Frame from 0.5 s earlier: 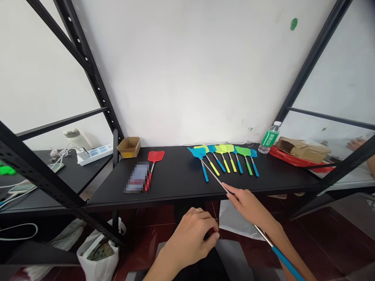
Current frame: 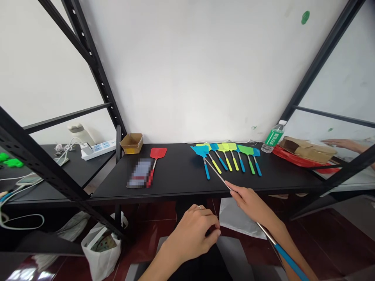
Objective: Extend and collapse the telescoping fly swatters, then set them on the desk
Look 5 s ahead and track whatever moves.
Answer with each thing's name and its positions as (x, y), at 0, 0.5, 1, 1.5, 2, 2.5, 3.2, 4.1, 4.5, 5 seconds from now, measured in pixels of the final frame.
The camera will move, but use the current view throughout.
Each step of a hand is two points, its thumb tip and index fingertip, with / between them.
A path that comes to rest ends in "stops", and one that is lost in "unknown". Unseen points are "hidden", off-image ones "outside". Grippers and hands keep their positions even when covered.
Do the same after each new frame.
extended blue telescoping fly swatter: (243, 198) (248, 198) (245, 195) (240, 203) (252, 205) (258, 205) (230, 187) (223, 185) (232, 178) (253, 190)
left hand: (219, 233)/(219, 235) (219, 233)/(219, 235) (219, 233)/(218, 235) (218, 232)/(218, 234) (218, 232)/(217, 234) (218, 232)/(217, 234) (217, 225)/(220, 227) (209, 211)/(212, 210) (221, 212)/(221, 214) (214, 207)/(211, 214)

